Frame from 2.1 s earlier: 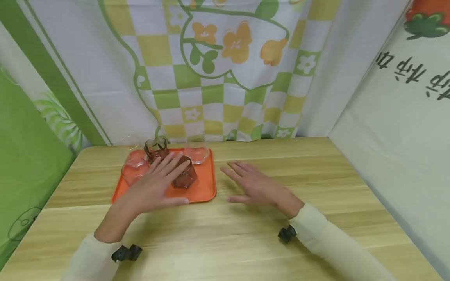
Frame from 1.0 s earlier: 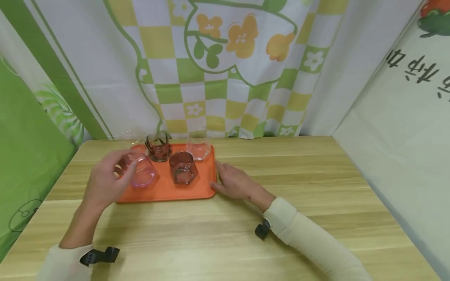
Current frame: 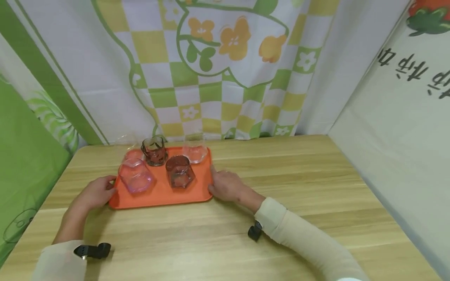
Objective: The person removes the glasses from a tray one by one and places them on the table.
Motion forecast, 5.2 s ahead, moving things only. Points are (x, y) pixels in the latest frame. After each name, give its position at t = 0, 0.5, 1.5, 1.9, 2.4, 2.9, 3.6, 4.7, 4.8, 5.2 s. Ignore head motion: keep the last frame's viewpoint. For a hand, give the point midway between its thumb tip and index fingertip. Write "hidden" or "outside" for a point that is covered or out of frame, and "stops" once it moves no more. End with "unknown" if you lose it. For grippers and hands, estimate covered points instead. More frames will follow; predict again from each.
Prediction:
orange plastic tray: (164, 177) (163, 178) (182, 174) (188, 172) (193, 171) stops
smoky gray hexagonal glass: (180, 172) (180, 172) (199, 169) (206, 167) (211, 166) (211, 166) (211, 166) (211, 167) (211, 166) (214, 165)
clear hexagonal glass: (195, 150) (196, 149) (210, 148) (217, 146) (221, 145) stops
pink hexagonal glass: (136, 176) (137, 176) (155, 173) (164, 171) (169, 170) stops
dark patterned glass: (154, 151) (155, 151) (171, 149) (178, 147) (183, 146) stops
clear faceted glass: (130, 151) (130, 151) (148, 149) (156, 148) (160, 147) stops
left hand: (121, 182) (121, 182) (142, 183) (149, 184) (154, 183) (156, 182) (156, 181) stops
right hand: (214, 174) (213, 175) (229, 172) (236, 171) (241, 169) (240, 172) (221, 166) (213, 166) stops

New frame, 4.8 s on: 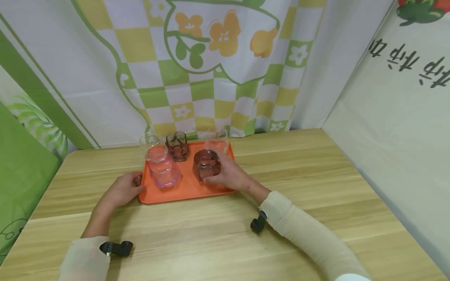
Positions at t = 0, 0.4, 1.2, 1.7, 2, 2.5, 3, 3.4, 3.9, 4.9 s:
smoky gray hexagonal glass: (207, 165) (210, 164) (261, 146) (285, 141) (289, 139) (296, 136) (300, 137) stops
right hand: (208, 165) (211, 163) (263, 146) (288, 141) (294, 138) (299, 136) (304, 136) (307, 135) (308, 135) (283, 123)

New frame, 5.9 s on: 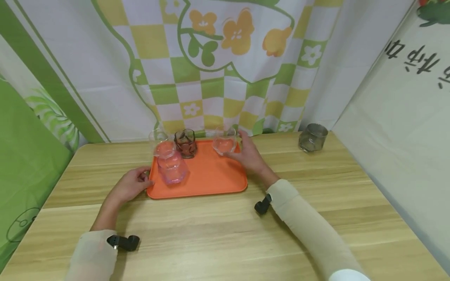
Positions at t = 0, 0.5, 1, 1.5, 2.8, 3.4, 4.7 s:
clear hexagonal glass: (224, 142) (225, 142) (224, 141) (224, 141) (258, 140) (283, 143) (290, 142)
right hand: (234, 141) (227, 141) (226, 140) (227, 139) (260, 135) (286, 139) (295, 139)

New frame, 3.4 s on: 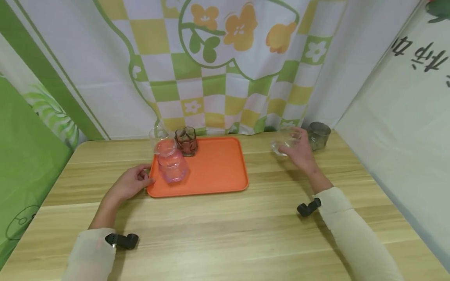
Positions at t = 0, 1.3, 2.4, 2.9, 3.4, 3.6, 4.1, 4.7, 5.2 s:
right hand: (288, 137) (297, 137) (296, 138) (296, 138) (298, 136) (301, 134) (276, 137) (228, 150) (204, 157)

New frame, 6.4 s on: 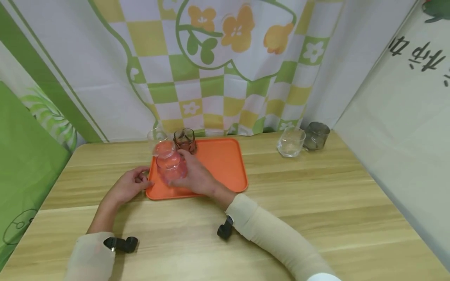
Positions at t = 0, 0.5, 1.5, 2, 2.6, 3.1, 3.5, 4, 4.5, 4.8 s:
pink hexagonal glass: (172, 168) (170, 167) (175, 164) (194, 159) (222, 150) (248, 146) (260, 144) stops
right hand: (177, 166) (174, 166) (179, 164) (195, 159) (225, 148) (249, 144) (261, 142) stops

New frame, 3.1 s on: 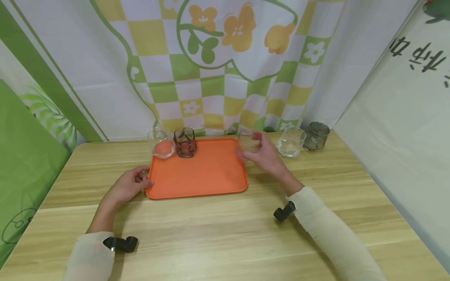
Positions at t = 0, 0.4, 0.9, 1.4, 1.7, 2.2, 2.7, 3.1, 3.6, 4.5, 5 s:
pink hexagonal glass: (248, 146) (260, 144) stops
right hand: (249, 143) (261, 142) (265, 141) (264, 139) (264, 139) (264, 139) (267, 137) (271, 136) (261, 137) (224, 150) (208, 148)

